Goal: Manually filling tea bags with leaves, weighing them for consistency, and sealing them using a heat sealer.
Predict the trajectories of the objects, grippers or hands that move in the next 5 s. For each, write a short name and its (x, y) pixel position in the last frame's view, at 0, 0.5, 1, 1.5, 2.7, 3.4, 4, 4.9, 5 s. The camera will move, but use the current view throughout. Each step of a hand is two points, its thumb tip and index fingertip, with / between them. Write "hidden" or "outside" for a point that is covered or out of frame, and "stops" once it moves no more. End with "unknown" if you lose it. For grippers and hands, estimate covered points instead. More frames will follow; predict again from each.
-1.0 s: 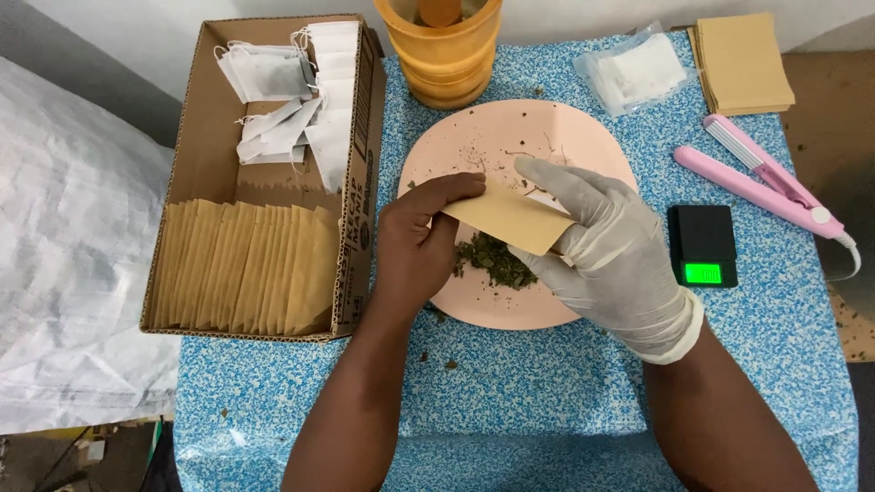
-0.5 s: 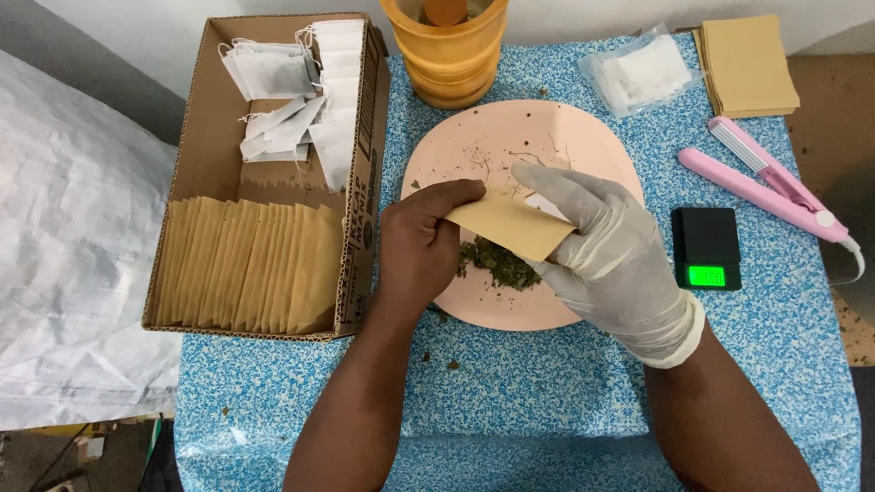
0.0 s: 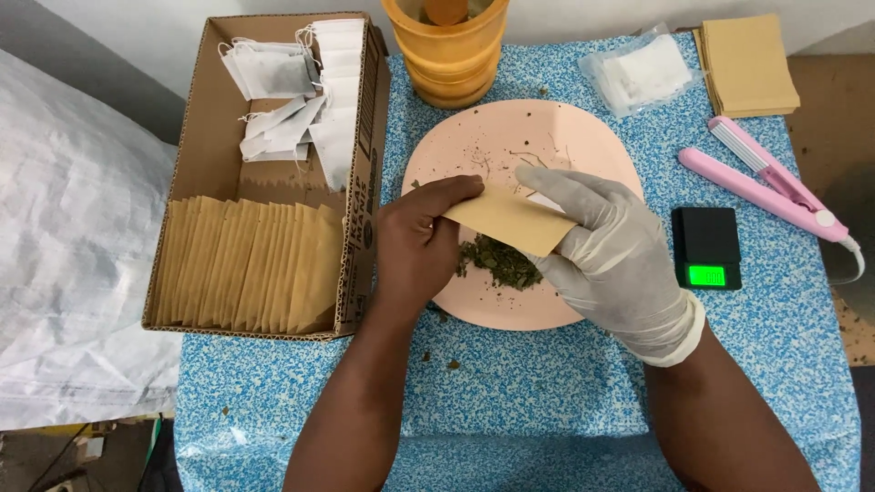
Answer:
brown paper pouch: (510, 220) (509, 215) (516, 221) (517, 225) (509, 206) (512, 209) (499, 189) (495, 200) (499, 204)
left hand: (449, 210)/(475, 182) (460, 206)/(473, 176) (472, 219)/(492, 182) (490, 235)/(510, 192) (455, 204)/(487, 172) (502, 221)/(484, 166) (470, 208)/(471, 163) (497, 215)/(478, 173) (502, 219)/(482, 176)
right hand: (535, 228)/(526, 206) (540, 220)/(542, 220) (548, 225)/(550, 217) (540, 228)/(569, 240) (533, 237)/(537, 193) (555, 218)/(553, 206) (537, 215)/(541, 194) (522, 210)/(535, 190) (517, 218)/(532, 191)

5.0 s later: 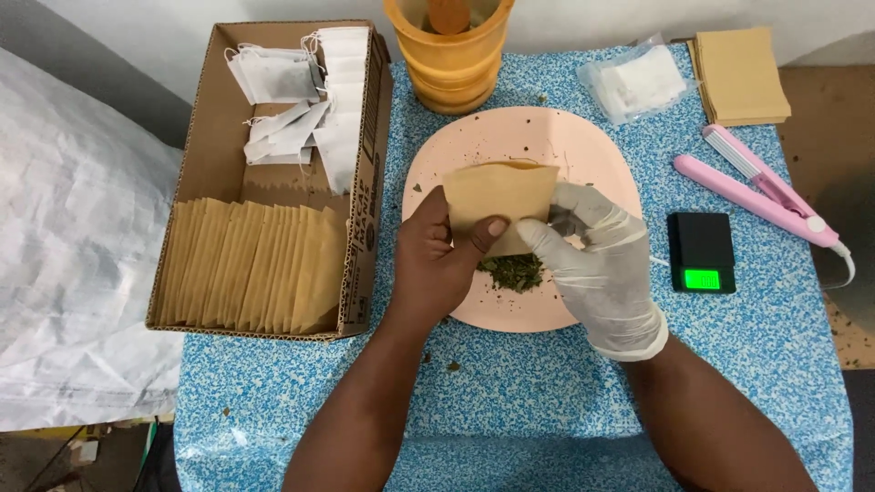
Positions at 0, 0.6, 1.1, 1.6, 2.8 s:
brown paper pouch: (499, 208) (505, 218) (497, 218) (518, 232) (533, 243)
pink heat sealer: (762, 193) (762, 193) (762, 193) (762, 193) (782, 176)
left hand: (502, 222)/(483, 180) (502, 217)/(493, 196) (466, 208)/(473, 211) (512, 220)/(508, 217) (524, 229)/(510, 238)
right hand: (517, 221)/(531, 196) (512, 213)/(525, 190) (563, 174)/(572, 150) (810, 168)/(821, 139) (773, 199)/(821, 119)

